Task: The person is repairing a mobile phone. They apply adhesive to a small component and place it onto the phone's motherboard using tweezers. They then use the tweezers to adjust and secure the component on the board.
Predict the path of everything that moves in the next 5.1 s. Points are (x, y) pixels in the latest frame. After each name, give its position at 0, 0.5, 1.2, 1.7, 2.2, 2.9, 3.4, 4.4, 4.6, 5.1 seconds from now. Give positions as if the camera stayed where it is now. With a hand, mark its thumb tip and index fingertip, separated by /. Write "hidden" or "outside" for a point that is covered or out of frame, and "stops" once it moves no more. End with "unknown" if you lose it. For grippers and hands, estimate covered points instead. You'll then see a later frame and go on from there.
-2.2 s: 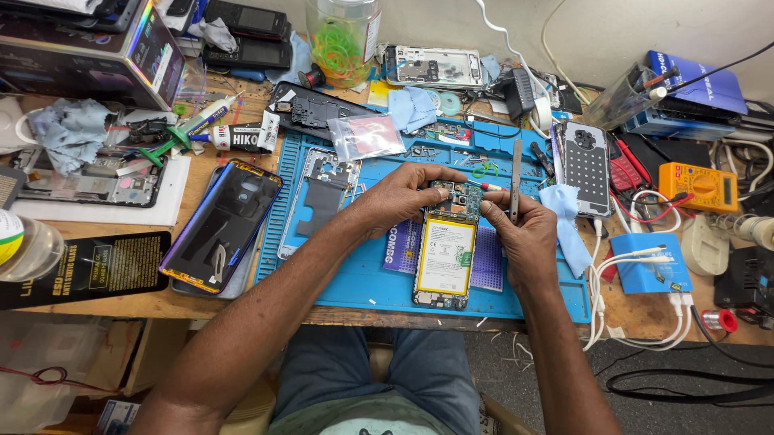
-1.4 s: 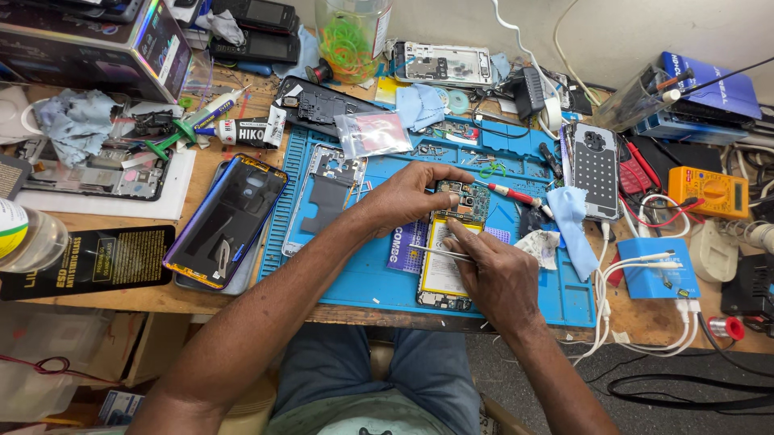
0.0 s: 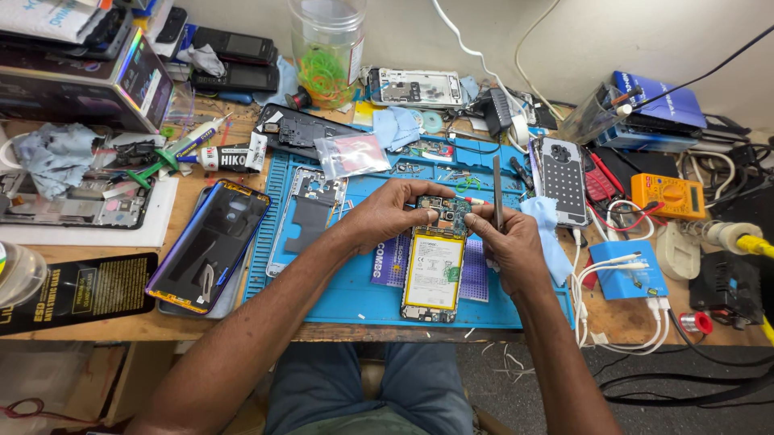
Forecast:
metal tweezers: (497, 196) (490, 194) (482, 194) (507, 195) (447, 257) (534, 236) (531, 236) (523, 248) (522, 245) (517, 243)
left hand: (435, 220)/(454, 198) (434, 208)/(452, 198) (434, 206)/(451, 197) (433, 209)/(450, 198) (432, 211)/(447, 200) (429, 205)/(449, 195) stops
right hand: (469, 219)/(467, 216) (463, 219)/(463, 208) (462, 220)/(458, 205) (481, 208)/(480, 206) (448, 247)/(447, 233) (521, 214)/(495, 222) (528, 213)/(493, 223) (484, 243)/(486, 233) stops

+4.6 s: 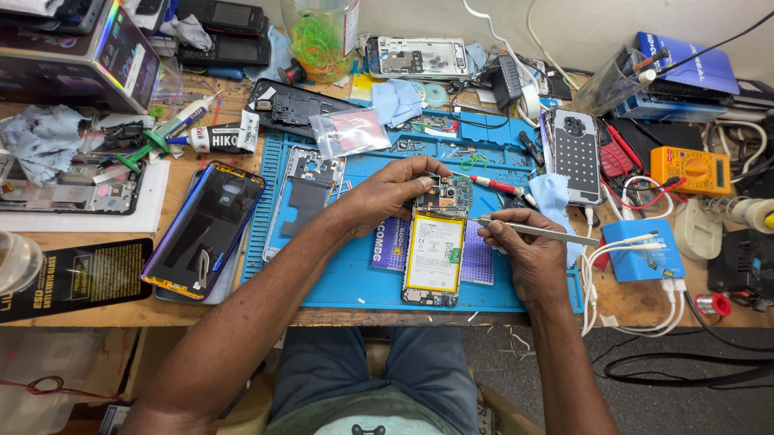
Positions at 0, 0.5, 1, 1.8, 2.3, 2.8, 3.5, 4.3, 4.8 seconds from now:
metal tweezers: (533, 231) (528, 229) (530, 231) (521, 250) (463, 257) (454, 260) (515, 231) (515, 207) (513, 205)
right hand: (493, 225)/(494, 216) (495, 226)/(494, 216) (495, 229)/(495, 219) (484, 222)/(490, 211) (447, 237)/(446, 225) (440, 240)/(436, 227) (487, 212)/(491, 204) (475, 191)/(483, 179) (469, 195)/(482, 177)

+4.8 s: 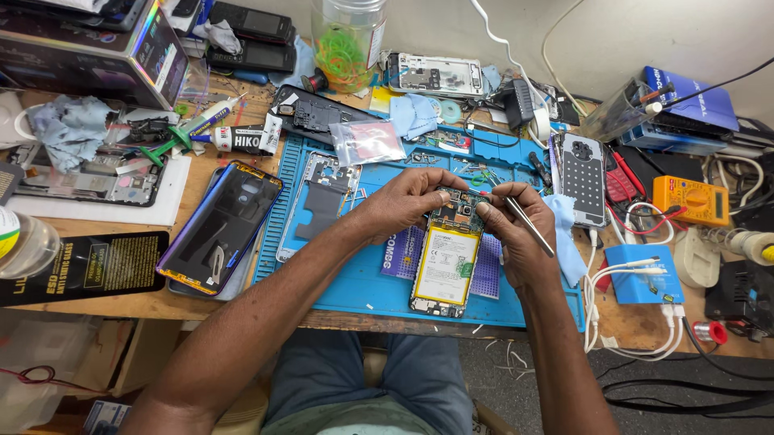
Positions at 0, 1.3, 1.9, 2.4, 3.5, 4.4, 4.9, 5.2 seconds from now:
metal tweezers: (524, 221) (541, 230) (564, 244) (565, 236) (571, 222) (536, 226) (519, 229) (519, 229)
left hand: (451, 197)/(467, 192) (445, 207)/(464, 191) (442, 221)/(467, 191) (441, 223)/(467, 193) (438, 217)/(465, 192) (441, 204)/(467, 190) (441, 194)/(470, 191) (449, 192)/(473, 190)
right hand: (481, 209)/(494, 193) (508, 225)/(521, 201) (536, 229)/(531, 212) (522, 221)/(521, 210) (544, 206)/(529, 207) (452, 220)/(481, 174) (438, 212)/(463, 174) (441, 210)/(462, 171)

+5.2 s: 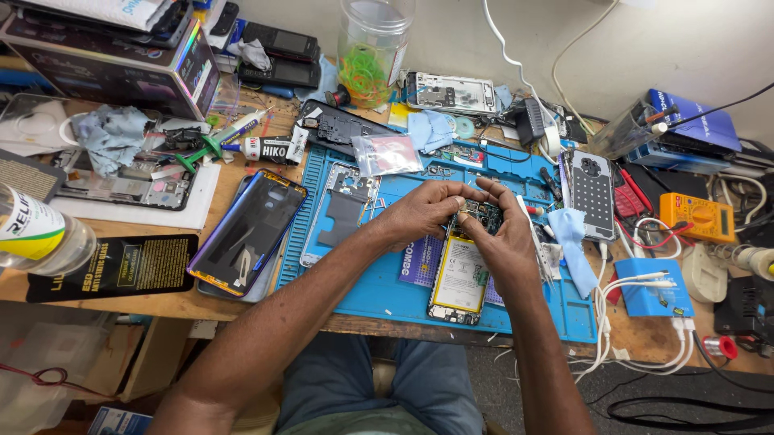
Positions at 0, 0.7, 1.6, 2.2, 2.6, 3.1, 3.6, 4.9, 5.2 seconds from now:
metal tweezers: (533, 238) (533, 234) (612, 242) (624, 255) (665, 273) (677, 297) (596, 251) (582, 245) (580, 244)
crumpled white tissue: (550, 260) (542, 262) (583, 252) (567, 249) (576, 265) (572, 287) hidden hidden hidden
left hand: (465, 201)/(488, 200) (467, 221)/(484, 203) (459, 229)/(477, 204) (452, 212)/(479, 203) (454, 213)/(478, 201) (455, 211)/(479, 200) (463, 211)/(479, 202) (460, 207)/(480, 202) (456, 208)/(478, 202)
right hand: (458, 218)/(477, 181) (542, 245)/(550, 234) (594, 266)/(612, 230) (586, 271)/(613, 242) (604, 277)/(634, 268) (680, 294)/(640, 290) (550, 240)/(569, 236) (531, 232)/(555, 230) (529, 231)/(553, 229)

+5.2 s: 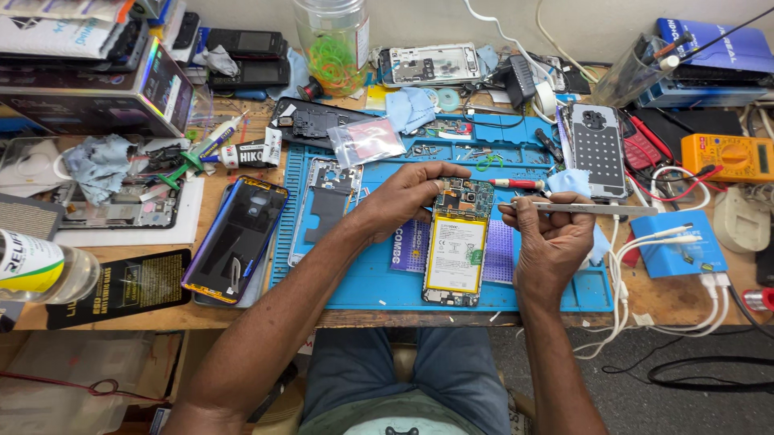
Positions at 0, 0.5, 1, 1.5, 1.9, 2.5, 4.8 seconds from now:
metal tweezers: (578, 208) (600, 214) (520, 170) (507, 189) (497, 184) (491, 187) hidden
left hand: (445, 186)/(469, 177) (462, 198)/(468, 179) (460, 196)/(468, 177) (458, 196)/(466, 178) (459, 197)/(466, 177) (457, 197)/(465, 177) (451, 200)/(458, 178)
right hand: (524, 200)/(549, 195) (573, 197)/(590, 193) (487, 194)/(487, 189) (471, 213)/(485, 187) (471, 212)/(479, 188) (457, 213)/(476, 185) (488, 222)/(486, 200)

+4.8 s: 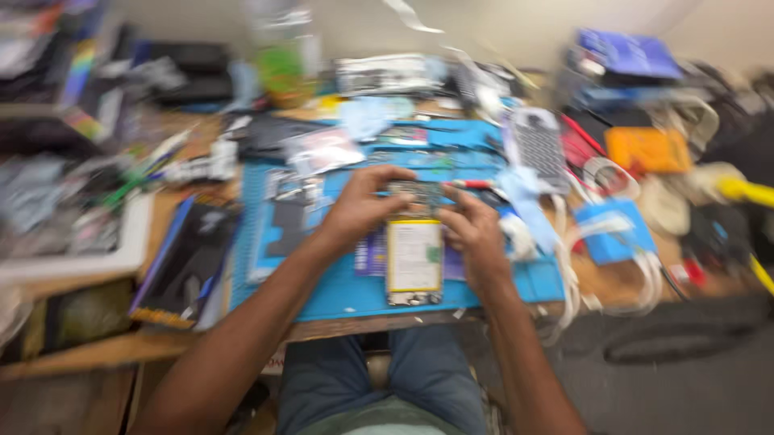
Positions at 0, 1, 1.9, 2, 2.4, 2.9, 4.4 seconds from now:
opened phone with yellow-edged battery: (415, 244) (412, 241) (412, 247) (412, 247) (395, 249) (337, 235) (432, 242)
metal tweezers: hidden (458, 191) (546, 227) (557, 240) (515, 292) outside (483, 310)
left hand: (409, 204)/(414, 182) (410, 198)/(416, 180) (403, 206)/(411, 189) (398, 206)/(408, 188) (392, 208)/(397, 189) (351, 191)/(359, 184) (388, 226)/(401, 207)
right hand: (447, 222)/(444, 201) (446, 213)/(443, 191) (548, 219)/(524, 217) (562, 239)/(532, 236) (559, 279)/(532, 276) outside (461, 280)/(460, 271)

